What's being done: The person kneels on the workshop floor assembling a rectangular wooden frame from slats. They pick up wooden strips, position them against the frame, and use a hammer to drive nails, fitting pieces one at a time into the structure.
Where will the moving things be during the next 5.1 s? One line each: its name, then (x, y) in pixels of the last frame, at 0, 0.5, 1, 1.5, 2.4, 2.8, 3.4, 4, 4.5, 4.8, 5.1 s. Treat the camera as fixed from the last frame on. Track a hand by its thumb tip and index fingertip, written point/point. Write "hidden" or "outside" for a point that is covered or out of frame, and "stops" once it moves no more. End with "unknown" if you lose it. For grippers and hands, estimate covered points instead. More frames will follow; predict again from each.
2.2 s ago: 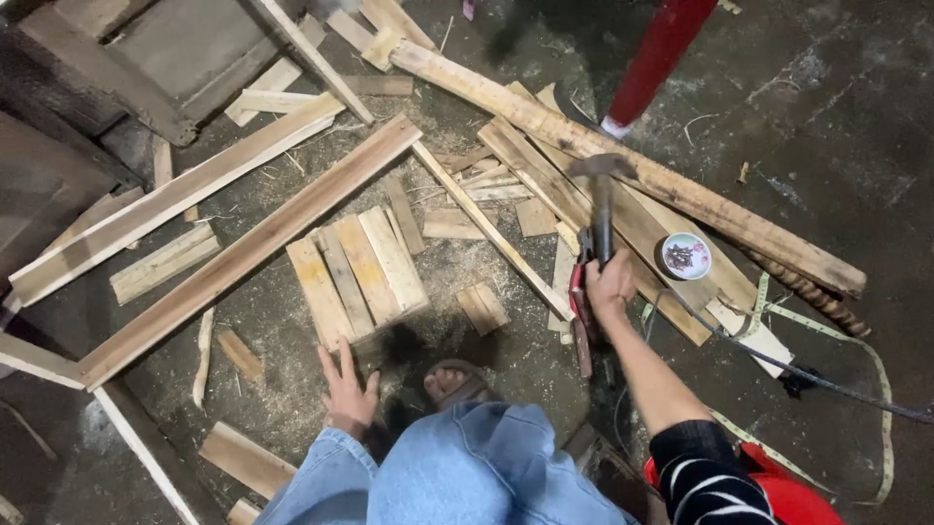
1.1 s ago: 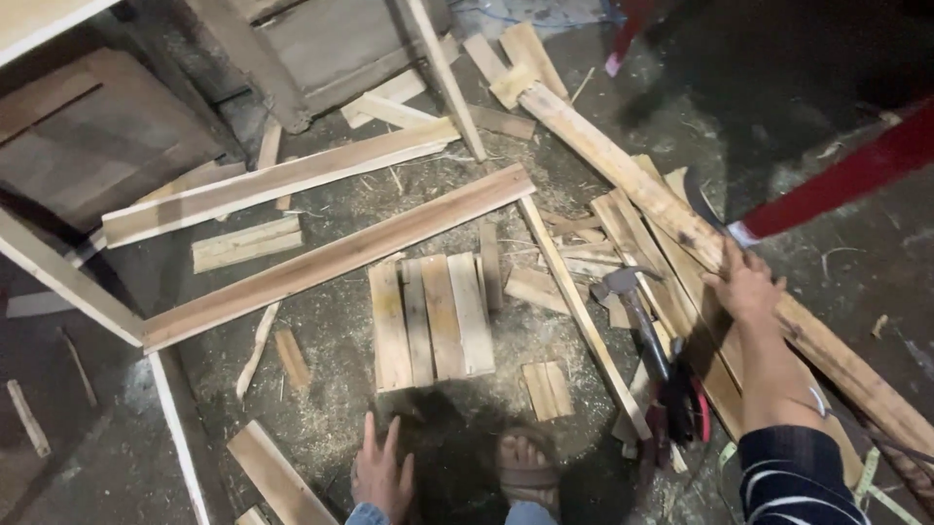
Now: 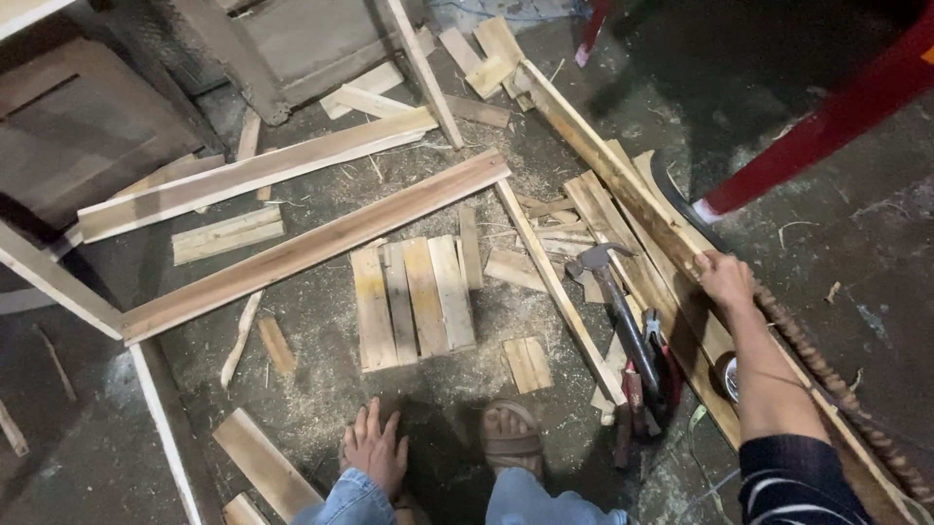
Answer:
long rough plank with orange-brown bark: (689, 255) (687, 249) (680, 244) (627, 241) (600, 290) (597, 292) (593, 293) stops
left hand: (402, 441)/(393, 414) (407, 437)/(395, 410) (406, 438)/(396, 412) (405, 435)/(397, 411) (405, 435)/(394, 406) (407, 434)/(396, 409) (349, 377)/(333, 358) (334, 308)/(331, 305) (331, 309)/(327, 309) (327, 307)/(323, 310) (322, 306)/(324, 308)
right hand: (702, 259)/(705, 256) (690, 254)/(702, 254) (693, 231)/(703, 263) (642, 226)/(655, 253) (604, 271)/(605, 256) (555, 278)/(573, 249) (542, 290)/(556, 265) stops

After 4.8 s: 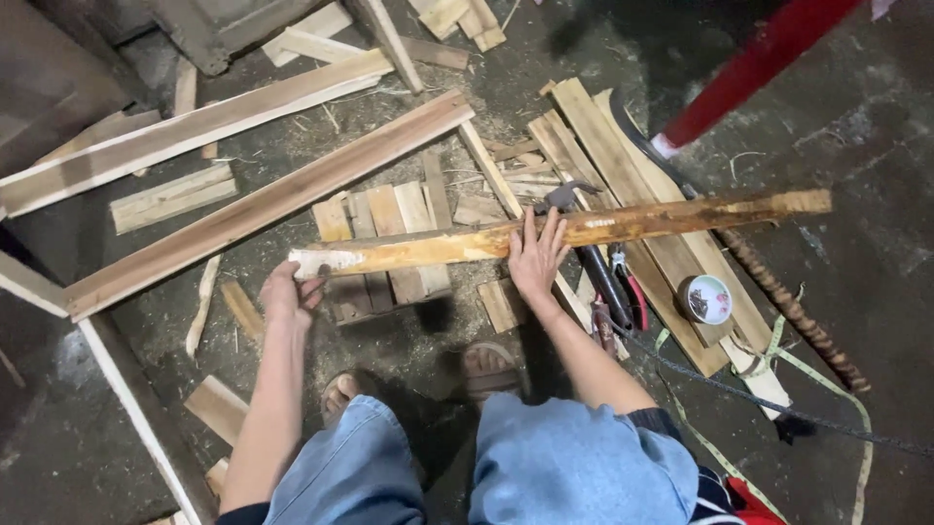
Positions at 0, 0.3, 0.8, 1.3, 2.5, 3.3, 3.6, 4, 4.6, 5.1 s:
long rough plank with orange-brown bark: (563, 230) (564, 232) (587, 238) (605, 253) (584, 231) (573, 231) (574, 231) (574, 236) (583, 232) (714, 199)
left hand: (293, 263)/(288, 267) (288, 261)/(289, 264) (298, 282)/(291, 274) (276, 334)/(264, 312) (316, 300)/(317, 300) (317, 310)/(302, 301) (318, 315)/(311, 308) (323, 305)/(326, 301) (314, 304)/(318, 298) (477, 294)/(468, 253)
right hand: (512, 233)/(529, 210) (514, 235)/(530, 209) (595, 243)/(570, 234) (586, 237)/(589, 231) (544, 261)/(576, 243) (525, 282)/(530, 235) (534, 278)/(542, 234) (513, 287)/(530, 242) (475, 281)/(469, 289) (556, 229)/(518, 226)

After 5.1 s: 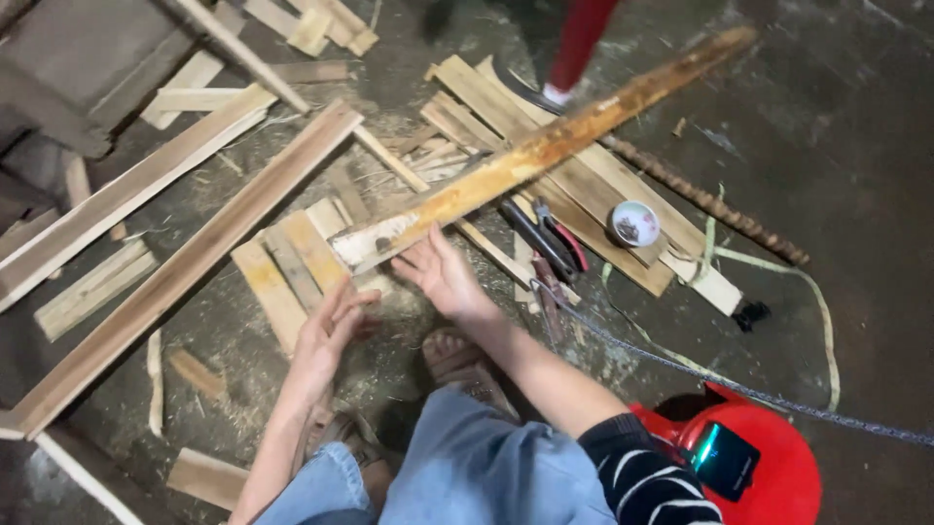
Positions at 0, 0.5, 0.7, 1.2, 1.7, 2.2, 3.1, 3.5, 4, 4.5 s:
claw hammer with dark handle: (520, 223) (520, 223) (520, 223) (520, 223) (520, 223) (520, 223) (520, 223) (520, 223) (502, 224) (504, 243)
long rough plank with orange-brown bark: (543, 149) (568, 144) (570, 149) (647, 131) (712, 90) (690, 90) (690, 90) (690, 90) (690, 90) (701, 70)
small round cup of nails: (633, 225) (633, 225) (633, 225) (633, 225) (633, 225) (618, 226) (434, 295) (443, 293) stops
left hand: (359, 312)/(346, 275) (355, 356)/(361, 335) (350, 361)/(361, 341) (347, 369)/(356, 350) (342, 376)/(353, 358) (350, 373)/(364, 356) (352, 370)/(359, 360) (358, 368)/(364, 358) (364, 363)/(372, 354) (366, 366)/(379, 351)
right hand: (435, 221)/(406, 229) (452, 225)/(435, 227) (458, 232)/(439, 235) (561, 226)/(540, 223) (643, 169)/(643, 166) (593, 235)/(624, 190) (428, 318)/(424, 261) (451, 249)/(449, 239) (511, 242)/(509, 222) (578, 210)/(581, 186)

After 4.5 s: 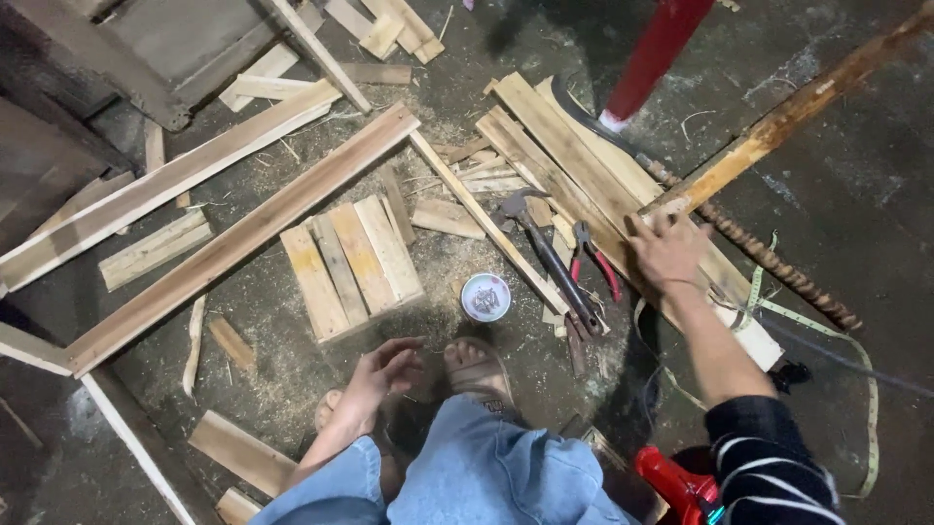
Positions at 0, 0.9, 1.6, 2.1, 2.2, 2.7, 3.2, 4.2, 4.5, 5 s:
long rough plank with orange-brown bark: (788, 117) (683, 299) stops
long tan wooden slat: (591, 181) (603, 181) (600, 181) (581, 184) (574, 190) (573, 205) stops
pale yellow wooden slat with tapered end: (636, 181) (636, 181) (636, 181) (636, 181) (636, 181) (636, 181) (624, 188) (364, 251) (265, 373) (316, 358)
left hand: (407, 354)/(420, 342) (412, 355)/(424, 343) (402, 357)/(415, 347) (406, 357)/(417, 345) (408, 357)/(419, 345) (399, 361)/(410, 349) (402, 363)/(411, 352) (358, 353)/(365, 343) (243, 380)/(258, 375) (300, 383)/(306, 377)
right hand: (629, 237)/(635, 214) (682, 247)/(690, 259) (662, 268)/(668, 236) (663, 250)/(665, 258) (657, 251)/(659, 257) (686, 270)/(715, 243) (686, 274)/(707, 243) (535, 330)/(521, 269) (475, 330)/(434, 290) (459, 292)/(451, 248)

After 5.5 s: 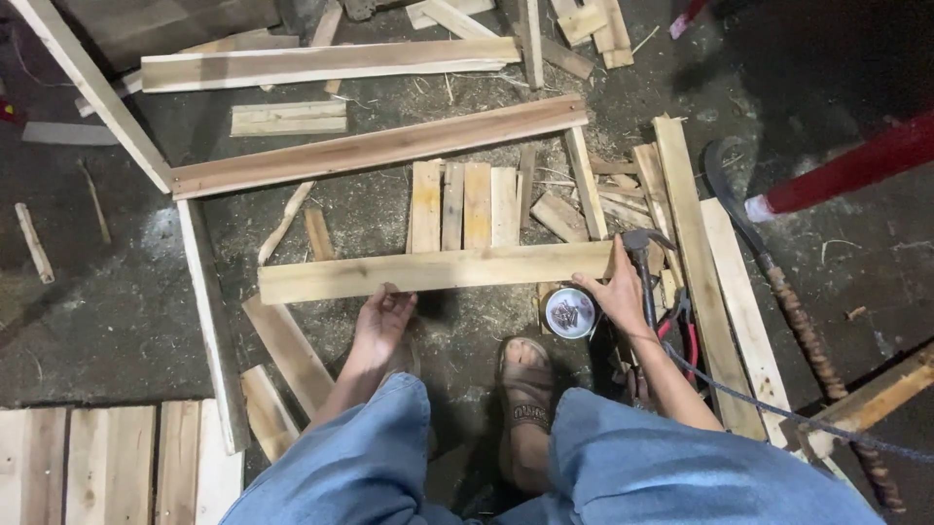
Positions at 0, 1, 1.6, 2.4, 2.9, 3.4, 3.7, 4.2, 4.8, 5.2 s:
pale yellow wooden slat with tapered end: (438, 270) (444, 254) (450, 256) (449, 248) (449, 248) (449, 248) (449, 248) (449, 248) (449, 248) (445, 233)
U-shaped wooden slat frame: (381, 146) (381, 146) (381, 146) (397, 145) (381, 76) (409, 61) (415, 82) (416, 99) (418, 87) (418, 87)
left hand: (381, 285)/(386, 287) (363, 337)/(365, 286) (291, 280)/(285, 277) (248, 369)/(234, 373) (229, 341)/(216, 346) (239, 310)/(229, 313) (258, 305)/(247, 311) (269, 311)/(253, 308) (273, 330)/(261, 333) (271, 326)/(263, 332)
right hand: (572, 277)/(615, 235) (595, 245)/(622, 219) (593, 255)/(623, 225) (619, 273)/(628, 258) (638, 245)/(653, 226) (652, 222)/(663, 206) (642, 216)/(652, 206) (638, 221)/(648, 205) (646, 229)/(671, 211) (585, 231)/(590, 186)

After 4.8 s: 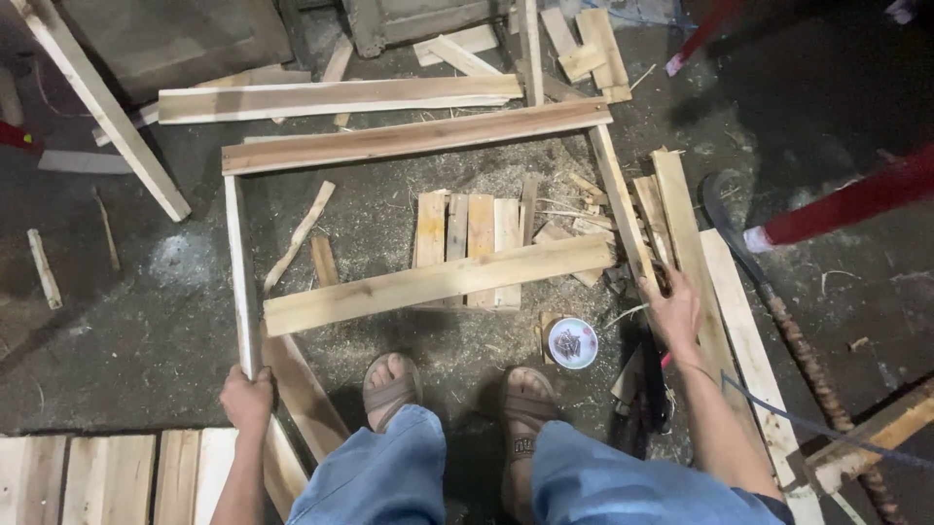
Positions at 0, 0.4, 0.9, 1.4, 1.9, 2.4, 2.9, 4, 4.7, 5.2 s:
left hand: (264, 374)/(251, 376) (261, 369)/(253, 375) (259, 359)/(244, 360) (258, 355)/(245, 359) (253, 354)/(236, 356) (254, 354)/(240, 359) stops
right hand: (640, 280)/(664, 263) (579, 281)/(583, 238) (641, 284)/(646, 262) (629, 270)/(642, 257) (626, 265)/(635, 265) stops

